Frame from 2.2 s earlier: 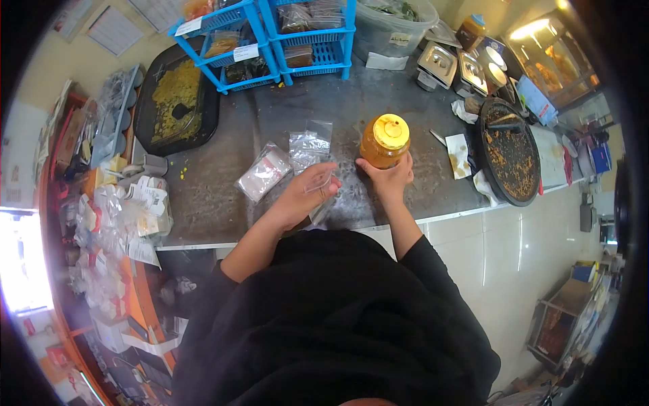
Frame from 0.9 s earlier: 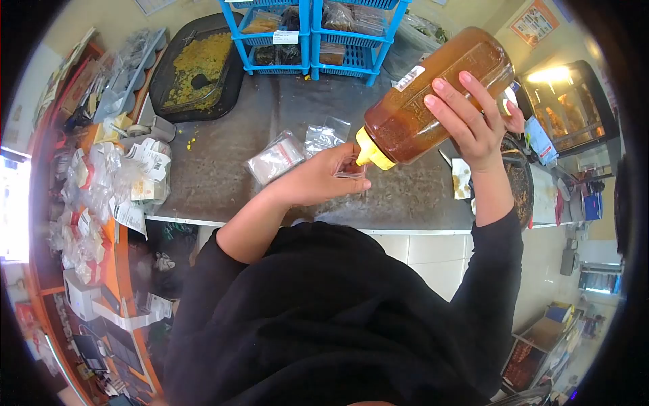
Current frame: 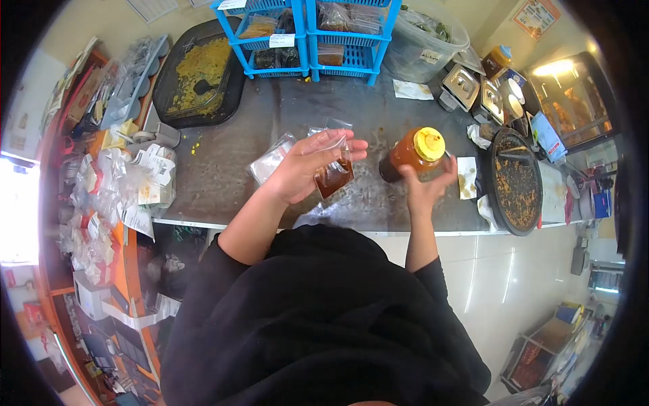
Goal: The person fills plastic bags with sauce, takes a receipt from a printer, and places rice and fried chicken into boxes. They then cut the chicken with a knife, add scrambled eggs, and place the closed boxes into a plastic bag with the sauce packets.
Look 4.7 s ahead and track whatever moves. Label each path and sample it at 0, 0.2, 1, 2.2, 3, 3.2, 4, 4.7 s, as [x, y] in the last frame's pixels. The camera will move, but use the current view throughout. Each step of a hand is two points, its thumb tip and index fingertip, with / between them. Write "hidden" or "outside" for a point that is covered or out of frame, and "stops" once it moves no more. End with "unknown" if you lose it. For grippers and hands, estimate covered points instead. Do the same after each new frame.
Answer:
sauce squeeze bottle with yellow cap: [413, 154] [413, 154] [413, 154] [413, 154] [413, 154] [413, 154] [411, 134] [414, 129]
small clear zip bag: [333, 171] [337, 182] [301, 184] [283, 171] stops
small clear zip bag: hidden hidden hidden [323, 185] [350, 213] [344, 199] [334, 184] [337, 182]
left hand: [340, 150]/[352, 135] [347, 164]/[363, 143] [292, 178]/[292, 174] [327, 175]/[323, 183] [362, 234]/[369, 219] [362, 208]/[367, 189] [347, 197]/[346, 169] [352, 193]/[346, 167]
right hand: [406, 165]/[451, 159] [365, 172]/[371, 159] [301, 175]/[302, 171] [325, 183]/[328, 175] [360, 215]/[361, 204] [402, 173]/[436, 166] [425, 138]/[410, 131] [428, 131]/[420, 121]

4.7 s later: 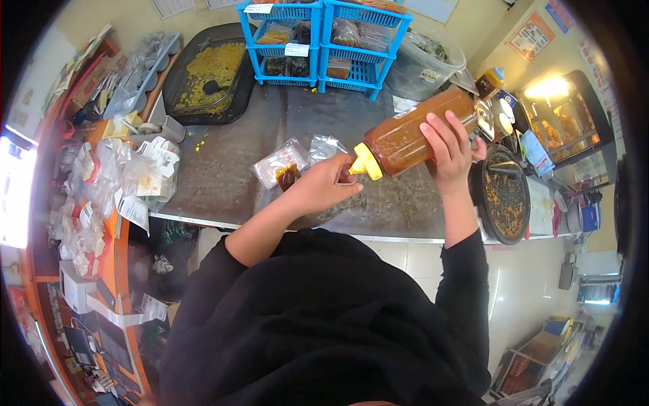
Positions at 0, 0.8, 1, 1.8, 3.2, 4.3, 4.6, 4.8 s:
sauce squeeze bottle with yellow cap: [418, 134] [410, 167] [410, 167] [410, 167] [410, 167] [406, 161] [426, 142] [428, 134]
small clear zip bag: [347, 179] [339, 183] [340, 191] [300, 186] [290, 177] stops
small clear zip bag: hidden hidden hidden hidden [355, 196] [342, 183] stops
left hand: [360, 189]/[354, 167] [346, 162]/[360, 154] [348, 168]/[361, 154] [292, 176]/[293, 176] [348, 195]/[341, 199] [355, 201]/[352, 144] [358, 200]/[355, 140] [360, 200]/[357, 142]
right hand: [429, 136]/[423, 126] [406, 178]/[437, 173] [346, 180]/[347, 172] [309, 175]/[310, 177] [361, 191]/[362, 189] [409, 166]/[418, 147] [429, 147]/[419, 138] [432, 140]/[420, 133]

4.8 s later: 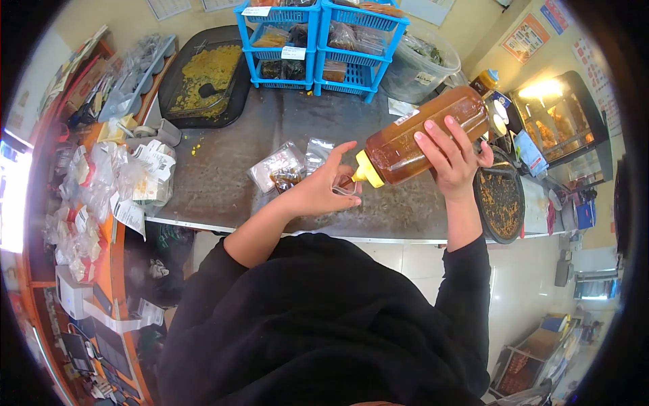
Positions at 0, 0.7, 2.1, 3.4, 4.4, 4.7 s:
sauce squeeze bottle with yellow cap: [426, 137] [412, 146] [399, 165] stops
small clear zip bag: [346, 186] [346, 177] [313, 197] [284, 187] stops
small clear zip bag: hidden hidden hidden [324, 182] [343, 208] [344, 222]
left hand: [359, 203]/[355, 145] [365, 194]/[342, 135] [307, 190]/[308, 190] [322, 179]/[322, 182] [349, 205]/[342, 198] [356, 229]/[362, 216]
right hand: [430, 143]/[417, 136] [422, 151]/[421, 135] [317, 193]/[319, 189] [331, 184]/[332, 184] [353, 221]/[353, 218] [378, 204]/[393, 187]

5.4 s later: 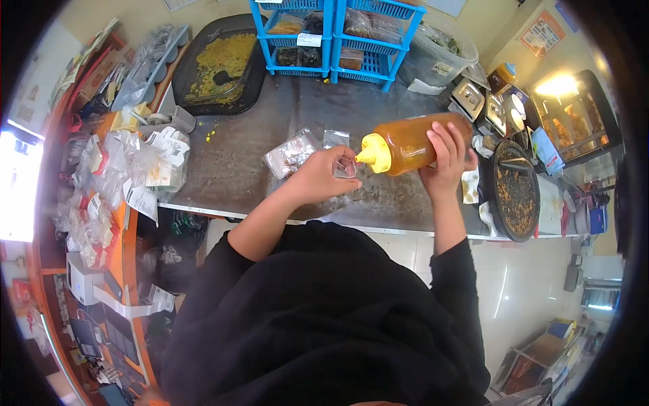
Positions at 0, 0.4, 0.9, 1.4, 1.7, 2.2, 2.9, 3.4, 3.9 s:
sauce squeeze bottle with yellow cap: [417, 143] [432, 127] [437, 119] [412, 150] [412, 157] stops
small clear zip bag: [345, 170] [349, 172] [352, 171] [354, 166] [352, 162] [345, 184] [304, 181] [299, 169] [302, 170]
small clear zip bag: hidden hidden hidden hidden hidden hidden hidden [333, 153] [347, 181]
left hand: [358, 186]/[353, 163] [360, 186]/[358, 160] [363, 184]/[361, 161] [365, 176]/[357, 152] [365, 172]/[362, 155] [357, 173]/[367, 152] [298, 179]/[294, 180] [300, 157]/[293, 155] [349, 170]/[347, 177]
right hand: [424, 150]/[432, 130] [439, 136]/[424, 128] [445, 126]/[429, 121] [416, 157]/[425, 136] [393, 172]/[426, 152] [355, 173]/[358, 166] [314, 176]/[315, 177] [344, 153]/[344, 151] [350, 177]/[352, 175]

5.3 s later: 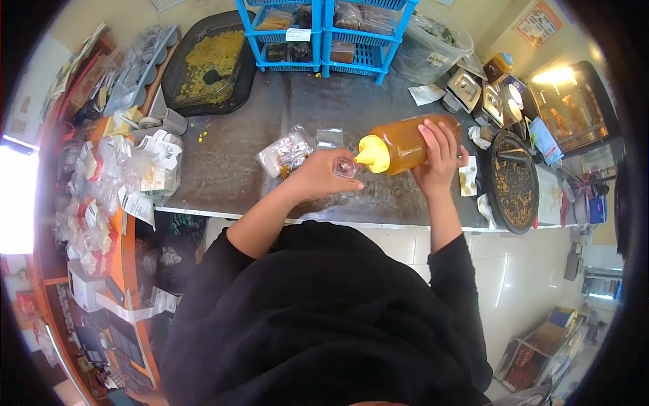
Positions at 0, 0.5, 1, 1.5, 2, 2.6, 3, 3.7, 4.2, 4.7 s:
sauce squeeze bottle with yellow cap: [410, 144] [428, 115] [421, 109] [405, 137] [409, 140] stops
small clear zip bag: [345, 170] [352, 170] [351, 160] [338, 157] [336, 172] [311, 183] [298, 177] hidden hidden hidden
bunch of filled sauce packets: hidden hidden hidden hidden hidden hidden hidden [295, 171] [353, 68] hidden
left hand: [360, 188]/[355, 167] [362, 186]/[367, 167] [363, 172]/[355, 151] [354, 151]/[351, 135] [341, 150]/[351, 131] [303, 173]/[304, 172] [288, 171]/[278, 163] [283, 154]/[283, 154] [236, 148]/[240, 148] [237, 155]/[241, 155]
right hand: [418, 147]/[421, 128] [434, 119]/[419, 113] [430, 113]/[419, 101] [389, 151]/[415, 133] [345, 156]/[343, 146] [314, 172]/[314, 169] [307, 162]/[308, 161] [303, 160]/[300, 147] [362, 69]/[362, 68] [365, 41]/[373, 38]

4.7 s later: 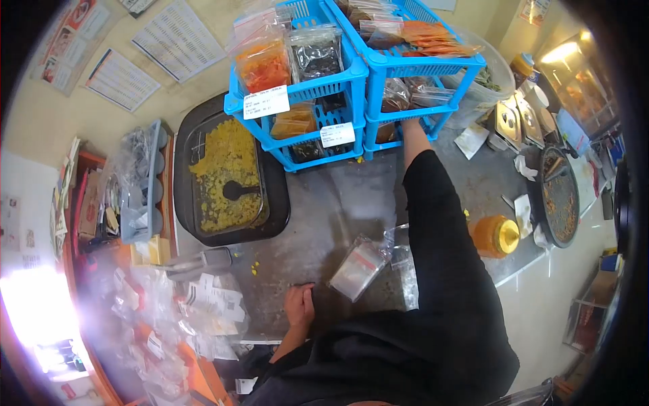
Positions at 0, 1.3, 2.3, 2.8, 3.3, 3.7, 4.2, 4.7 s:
left hand: [308, 289]/[312, 286] outside outside outside outside outside outside outside
right hand: [394, 94]/[401, 87] outside [194, 390]/[195, 388] [195, 392]/[196, 389] [195, 392]/[194, 390] [195, 392]/[194, 390] [195, 392]/[194, 390] outside

